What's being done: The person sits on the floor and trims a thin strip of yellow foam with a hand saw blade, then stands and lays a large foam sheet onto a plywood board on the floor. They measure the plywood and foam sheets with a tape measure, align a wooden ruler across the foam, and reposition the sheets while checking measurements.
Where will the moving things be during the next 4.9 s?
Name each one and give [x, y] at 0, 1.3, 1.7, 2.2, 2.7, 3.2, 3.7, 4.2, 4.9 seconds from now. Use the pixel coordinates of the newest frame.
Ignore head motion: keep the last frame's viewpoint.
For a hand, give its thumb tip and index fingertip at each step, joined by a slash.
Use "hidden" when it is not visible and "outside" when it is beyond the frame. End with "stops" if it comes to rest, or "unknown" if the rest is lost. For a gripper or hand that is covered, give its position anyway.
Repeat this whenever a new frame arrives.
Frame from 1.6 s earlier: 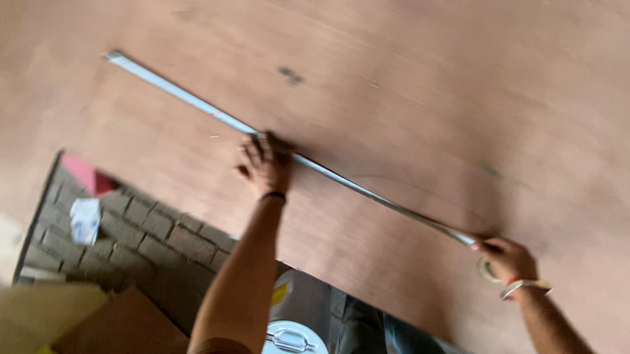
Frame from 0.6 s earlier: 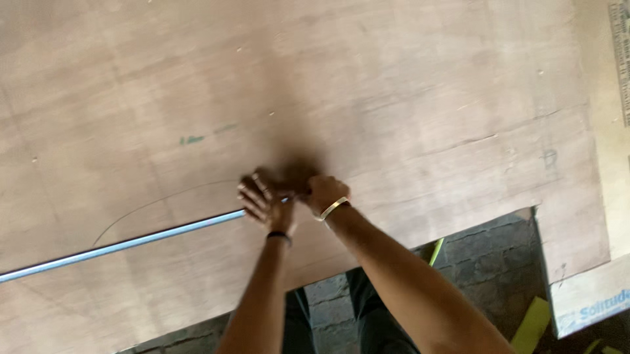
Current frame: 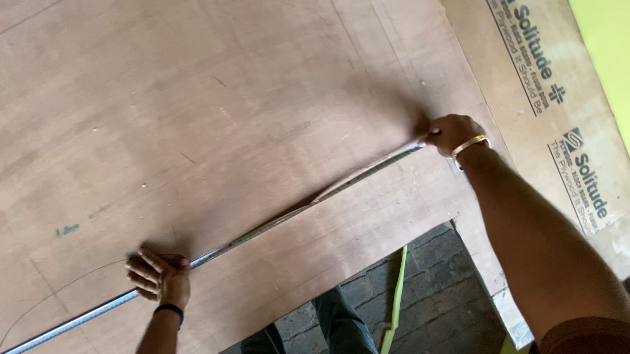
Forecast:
tape measure: [445, 141] [376, 290] outside [388, 226] [344, 166] [331, 156] [340, 157] [343, 159] [346, 159]
left hand: [191, 253]/[132, 246] [260, 305]/[253, 304] [280, 279]/[285, 283] [413, 180]/[398, 179] [357, 163]/[349, 165] [346, 150]/[343, 148] [350, 150]/[349, 149] [354, 152]/[351, 151] [356, 152]/[353, 150]
right hand: [420, 142]/[431, 136] [342, 287]/[348, 280] outside/[379, 345] [402, 210]/[398, 208] [401, 136]/[396, 138] [405, 145]/[398, 149] [408, 152]/[411, 127] [404, 158]/[402, 130] [404, 158]/[402, 129]

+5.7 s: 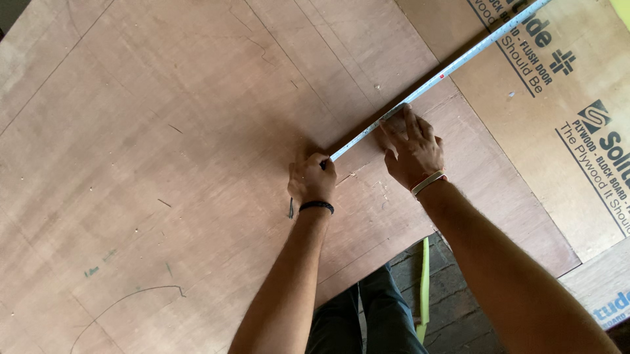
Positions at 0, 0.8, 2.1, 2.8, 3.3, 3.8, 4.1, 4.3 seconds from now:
tape measure: [320, 167] [321, 167] [323, 171] [323, 170] [322, 170] [349, 195] [376, 175] [386, 179]
left hand: [330, 159]/[327, 159] [329, 160]/[328, 160] [333, 165]/[330, 165] [333, 165]/[332, 164] [331, 166]/[330, 166] [346, 171]/[352, 172] [362, 152]/[368, 153] [359, 140]/[359, 141]
right hand: [388, 153]/[378, 120] [387, 153]/[381, 115] [389, 155]/[382, 119] [393, 155]/[386, 120] [393, 156]/[395, 119] [350, 172]/[346, 165] [373, 152]/[365, 154] [382, 157]/[374, 165]

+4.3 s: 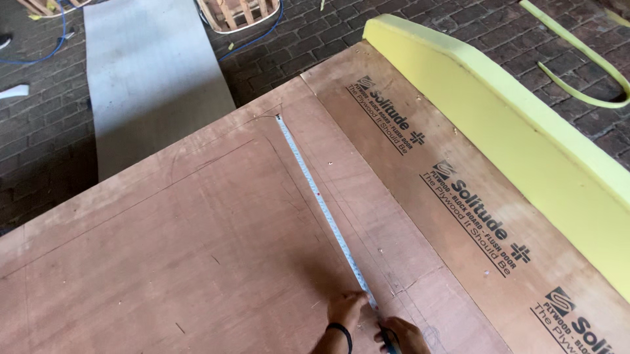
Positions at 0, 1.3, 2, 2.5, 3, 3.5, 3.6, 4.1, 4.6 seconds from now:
tape measure: [390, 339] [394, 276] outside outside outside outside outside outside hidden
left hand: [365, 296]/[366, 297] [354, 313]/[337, 263] outside outside outside outside outside outside outside
right hand: [386, 316]/[379, 323] [389, 255]/[385, 258] outside outside outside outside outside outside unknown

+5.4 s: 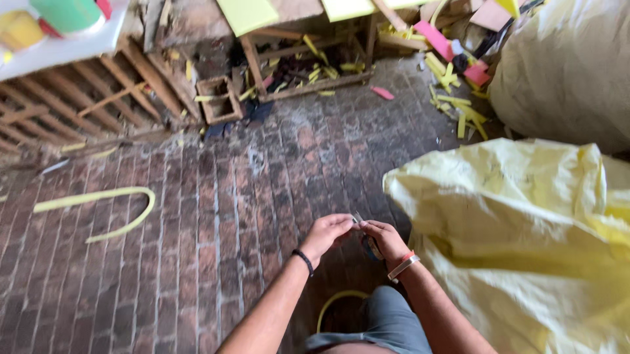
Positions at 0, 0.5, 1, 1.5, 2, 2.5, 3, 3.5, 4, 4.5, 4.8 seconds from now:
tape measure: [371, 246] [364, 97] [361, 42] [346, 11] outside outside [395, 4] [371, 10] outside [305, 13] [312, 18]
small yellow foam rectangle: [246, 12] [246, 12] [246, 12] [238, 16] [228, 32] [198, 121] hidden hidden hidden [296, 196] [296, 196]
long wooden ruler: [390, 14] [390, 14] [390, 14] [390, 14] outside outside outside outside outside outside outside
large yellow foam sheet: [359, 6] [359, 6] [359, 6] [359, 6] [359, 6] [359, 6] [401, 13] [361, 33] [338, 30] [322, 29] [322, 29]
left hand: [347, 221]/[352, 220] [311, 111]/[315, 112] [299, 52]/[299, 55] [264, 46]/[258, 51] [242, 51]/[236, 53] [238, 90]/[217, 102] [326, 2]/[318, 16] [256, 28]/[250, 43] [221, 22]/[215, 28] [288, 22]/[287, 25] [270, 27]/[270, 30]
right hand: [363, 224]/[355, 227] [358, 82]/[353, 84] [354, 31]/[350, 32] [337, 3]/[336, 6] outside outside [386, 8]/[394, 5] [365, 14]/[372, 9] [344, 1]/outside outside/[297, 10] [296, 14]/[300, 24]

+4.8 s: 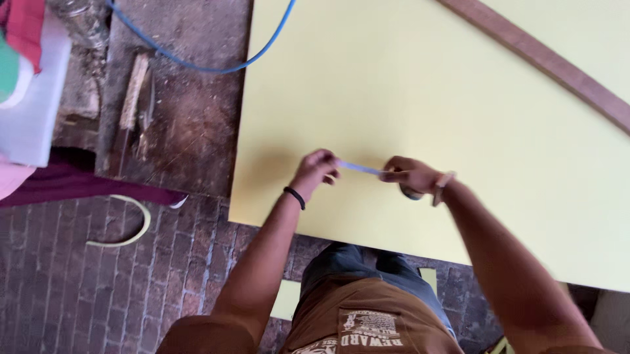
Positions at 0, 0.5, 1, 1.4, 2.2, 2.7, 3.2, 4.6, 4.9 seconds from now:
tape measure: [411, 189] [459, 205] [468, 214] outside outside [564, 250] [431, 226] [427, 194] [415, 202]
long wooden ruler: [541, 57] [541, 57] [541, 57] [541, 57] [541, 57] [541, 57] [541, 57] [541, 57] [528, 76]
left hand: [329, 159]/[328, 160] [241, 155]/[230, 151] [417, 188]/[381, 159] [385, 184]/[350, 155] [375, 181]/[343, 154] [381, 194]/[375, 186] [372, 204]/[365, 202] [427, 177]/[434, 177] [416, 187]/[422, 189]
right hand: [384, 175]/[386, 170] [443, 189]/[448, 191] [453, 200]/[461, 200] outside outside [545, 239]/[540, 239] [405, 214]/[403, 213] [511, 107]/[545, 78] [532, 118]/[557, 96]

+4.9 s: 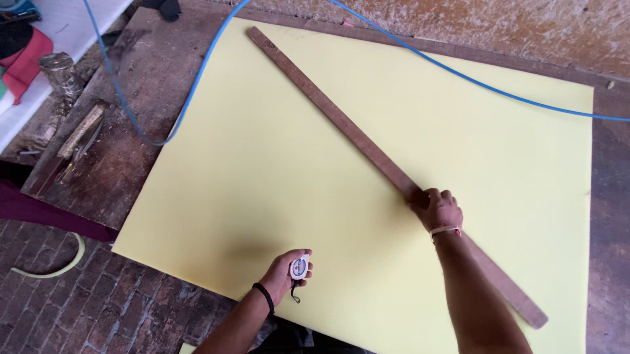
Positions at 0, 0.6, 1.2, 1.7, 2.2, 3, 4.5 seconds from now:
tape measure: [299, 266] [329, 266] [304, 253] [246, 250] [187, 230] [186, 236] outside
long wooden ruler: [394, 174] [496, 203] [534, 196] [534, 196] hidden hidden hidden
left hand: [300, 253]/[310, 256] [333, 251]/[340, 256] [309, 237]/[314, 243] [242, 235]/[255, 232] [184, 214]/[197, 216] [183, 223]/[196, 222] outside
right hand: [411, 209]/[431, 195] [492, 326]/[517, 335] [486, 292]/[513, 294] [333, 210]/[340, 197] [289, 223]/[309, 202] [275, 238]/[290, 214] outside

